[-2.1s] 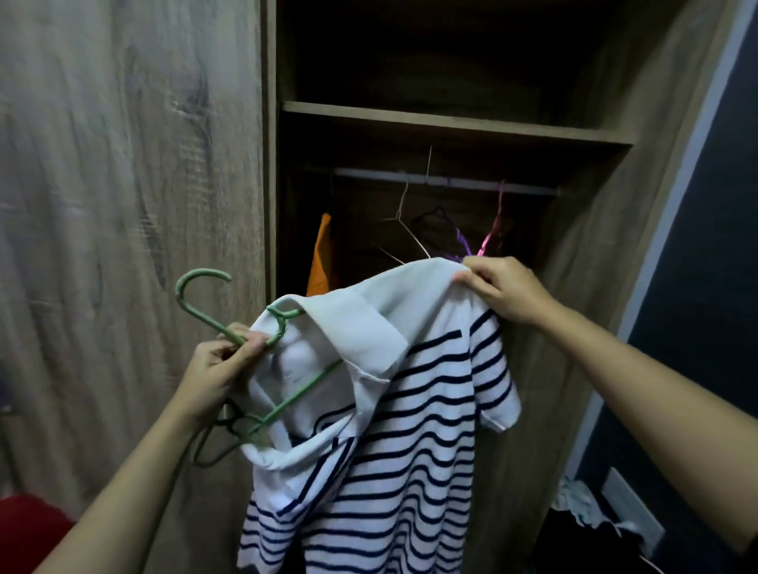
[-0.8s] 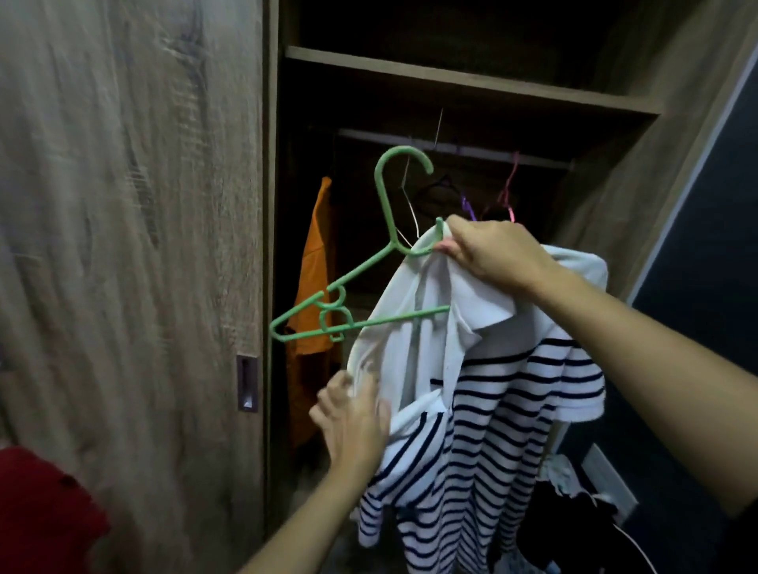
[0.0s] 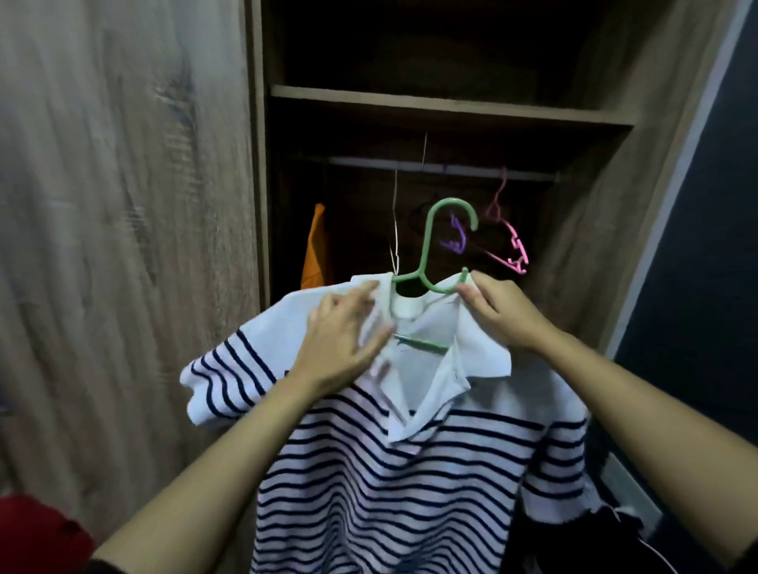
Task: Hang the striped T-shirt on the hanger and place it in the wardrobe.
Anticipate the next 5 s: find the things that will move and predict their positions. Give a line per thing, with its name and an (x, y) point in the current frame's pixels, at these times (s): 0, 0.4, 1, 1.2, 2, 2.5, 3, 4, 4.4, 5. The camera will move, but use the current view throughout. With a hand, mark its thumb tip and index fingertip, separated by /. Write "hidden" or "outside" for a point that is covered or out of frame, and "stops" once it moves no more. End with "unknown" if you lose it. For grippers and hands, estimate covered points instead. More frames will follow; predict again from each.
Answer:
white polo shirt with dark stripes: (397, 450) (396, 444) (381, 436) (385, 427) (347, 401) (381, 412) (338, 450) (323, 338) (339, 324) (329, 346)
green plastic hanger: (422, 290) (396, 296) (391, 273) (385, 259) (307, 229) (376, 248) (348, 282) (331, 264) (352, 251) (334, 282)
white wire hanger: (396, 237) (396, 237) (396, 237) (396, 237) (396, 237) (396, 237) (396, 237) (388, 214) (394, 214) (395, 215)
left hand: (385, 319)/(375, 281) (347, 289)/(339, 284) (322, 284)/(322, 272) (340, 271)/(326, 255) (269, 242)/(262, 228) (312, 278)/(296, 276) (280, 327)/(307, 306) (328, 281)/(338, 278) (342, 267)/(357, 263) (331, 299)/(339, 294)
right hand: (456, 284)/(476, 303) (439, 288)/(452, 303) (447, 274)/(436, 275) (437, 260)/(427, 257) (480, 306)/(489, 278) (445, 252)/(448, 261) (411, 274)/(407, 282) (355, 249)/(368, 235) (366, 230)/(366, 222) (362, 241)/(373, 226)

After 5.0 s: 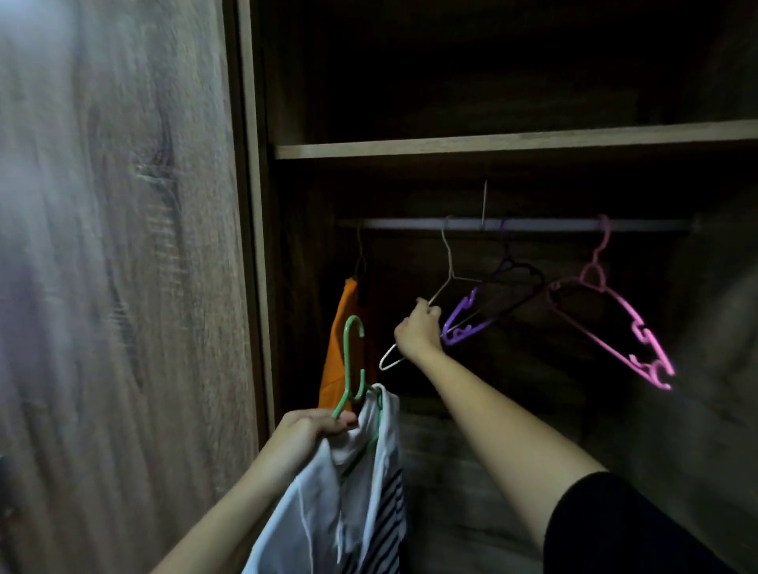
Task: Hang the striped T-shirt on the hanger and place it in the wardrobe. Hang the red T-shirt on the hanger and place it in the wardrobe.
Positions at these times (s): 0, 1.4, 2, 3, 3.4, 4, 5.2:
white polo shirt with dark stripes: (341, 509) (414, 417) (436, 443) (391, 478) stops
green plastic hanger: (353, 400) (397, 232) (404, 271) hidden hidden hidden hidden
white wire hanger: (443, 298) (466, 296) (470, 306) hidden hidden hidden hidden
left hand: (348, 427)/(358, 422) (409, 270)/(402, 269) (438, 320)/(403, 300) outside outside outside unknown
right hand: (402, 328)/(418, 304) (475, 358)/(475, 342) (477, 358)/(474, 336) outside outside outside outside

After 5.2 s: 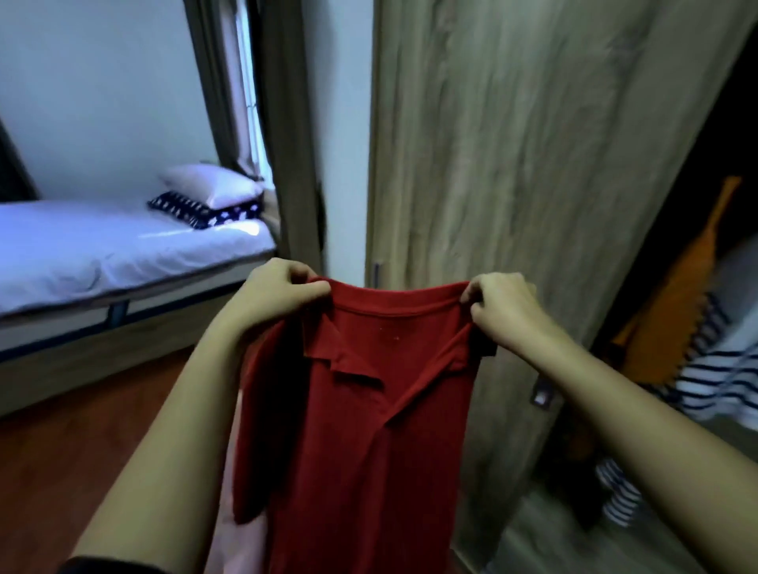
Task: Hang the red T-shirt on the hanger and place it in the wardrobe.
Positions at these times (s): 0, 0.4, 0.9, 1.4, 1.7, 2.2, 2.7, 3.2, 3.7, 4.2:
red polo shirt: (361, 438) (659, 426) outside outside outside outside outside outside outside outside
white wire hanger: hidden outside outside outside outside outside outside outside (700, 342) outside
left hand: (340, 284)/(326, 297) (558, 186)/(512, 226) outside outside outside outside outside outside (674, 310)/(727, 310) outside
right hand: (492, 296)/(471, 294) outside outside outside outside outside outside outside outside outside

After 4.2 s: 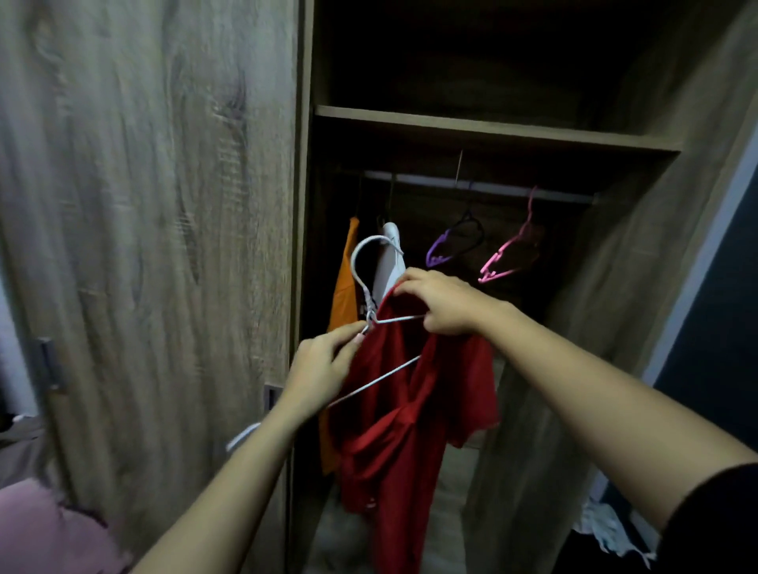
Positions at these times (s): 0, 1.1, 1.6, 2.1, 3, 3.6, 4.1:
red polo shirt: (409, 420) (452, 400) (443, 439) (425, 443) (392, 432) (383, 425) (390, 424)
white wire hanger: (370, 349) (380, 295) (457, 309) (439, 308) (406, 286) (378, 287) (407, 295)
left hand: (360, 333)/(366, 322) (383, 419)/(371, 405) (313, 348)/(323, 346) (386, 332)/(388, 320) (338, 278)/(327, 279) (299, 289)/(289, 294) (325, 299)/(324, 295)
right hand: (429, 315)/(392, 293) (405, 263)/(416, 260) (486, 290)/(492, 286) (455, 289)/(465, 297) (468, 289)/(464, 286) (502, 327)/(509, 319) (481, 295)/(476, 303)

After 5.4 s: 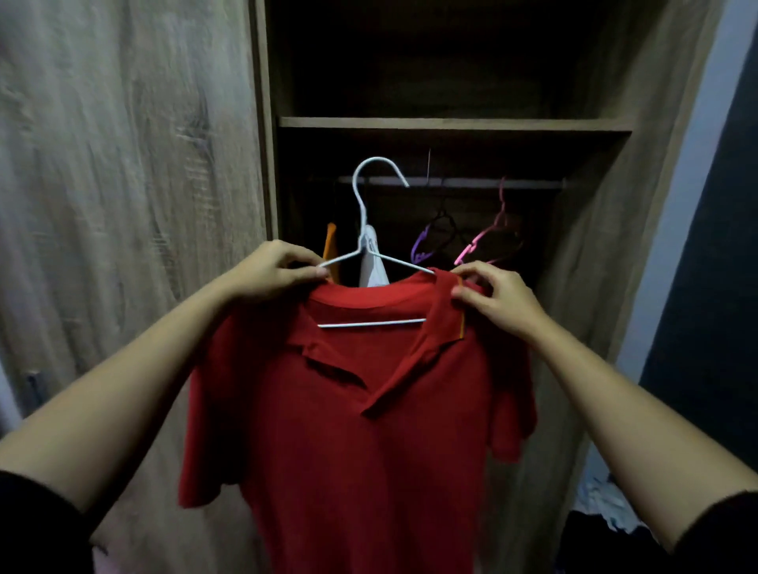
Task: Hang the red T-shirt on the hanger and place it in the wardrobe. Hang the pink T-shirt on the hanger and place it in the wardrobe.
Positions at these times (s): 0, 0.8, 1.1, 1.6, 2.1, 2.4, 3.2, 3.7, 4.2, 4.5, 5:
red polo shirt: (361, 426) (339, 443) (370, 439) (386, 370) (407, 339) (415, 324) (424, 372) stops
white wire hanger: (368, 282) (359, 313) (382, 303) (395, 263) (410, 200) (408, 202) (403, 224) stops
pink polo shirt: (62, 509) (62, 509) (62, 509) (62, 509) (62, 509) (62, 509) (62, 509) (62, 509) (62, 509) outside outside
purple plastic hanger: (431, 239) (431, 239) (431, 239) (431, 239) (458, 209) (462, 203) (449, 214) stops
left hand: (321, 271)/(328, 275) (324, 319)/(331, 327) (369, 324)/(368, 334) (401, 272)/(402, 280) (416, 202)/(421, 216) (414, 206)/(405, 213) (394, 240)/(384, 233) (99, 539)/(91, 518) outside outside outside
right hand: (455, 302)/(455, 280) (410, 298)/(402, 295) (399, 281)/(391, 279) (428, 241)/(444, 215) (464, 233)/(461, 230) (468, 234)/(464, 229) (445, 247)/(446, 234) (165, 435)/(163, 421) outside outside/(26, 523) outside

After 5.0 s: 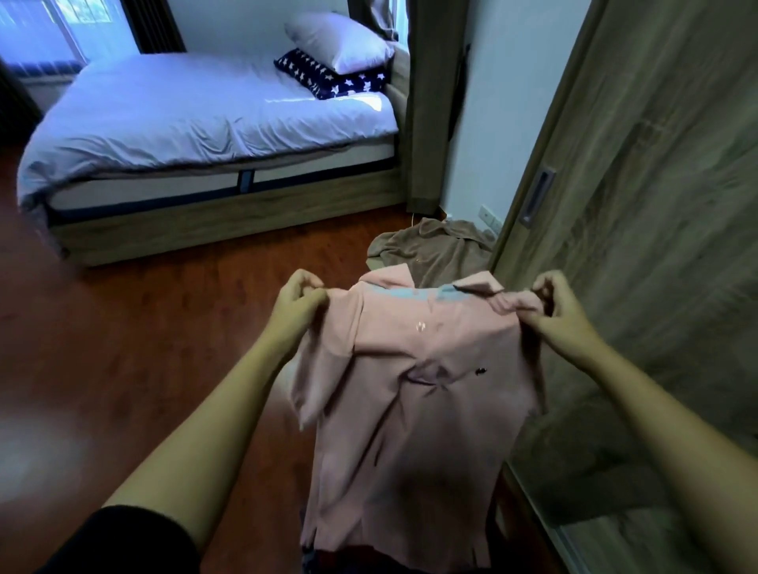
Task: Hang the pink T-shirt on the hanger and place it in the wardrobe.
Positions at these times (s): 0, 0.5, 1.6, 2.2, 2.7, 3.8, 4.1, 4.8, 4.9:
pink polo shirt: (415, 408) (415, 428) (420, 429) (603, 538) hidden hidden hidden hidden outside
left hand: (330, 294)/(326, 291) (360, 324)/(354, 308) (374, 309)/(364, 299) (749, 254)/outside unknown
right hand: (514, 313)/(526, 291) (480, 350)/(468, 317) (493, 325)/(477, 323) outside unknown

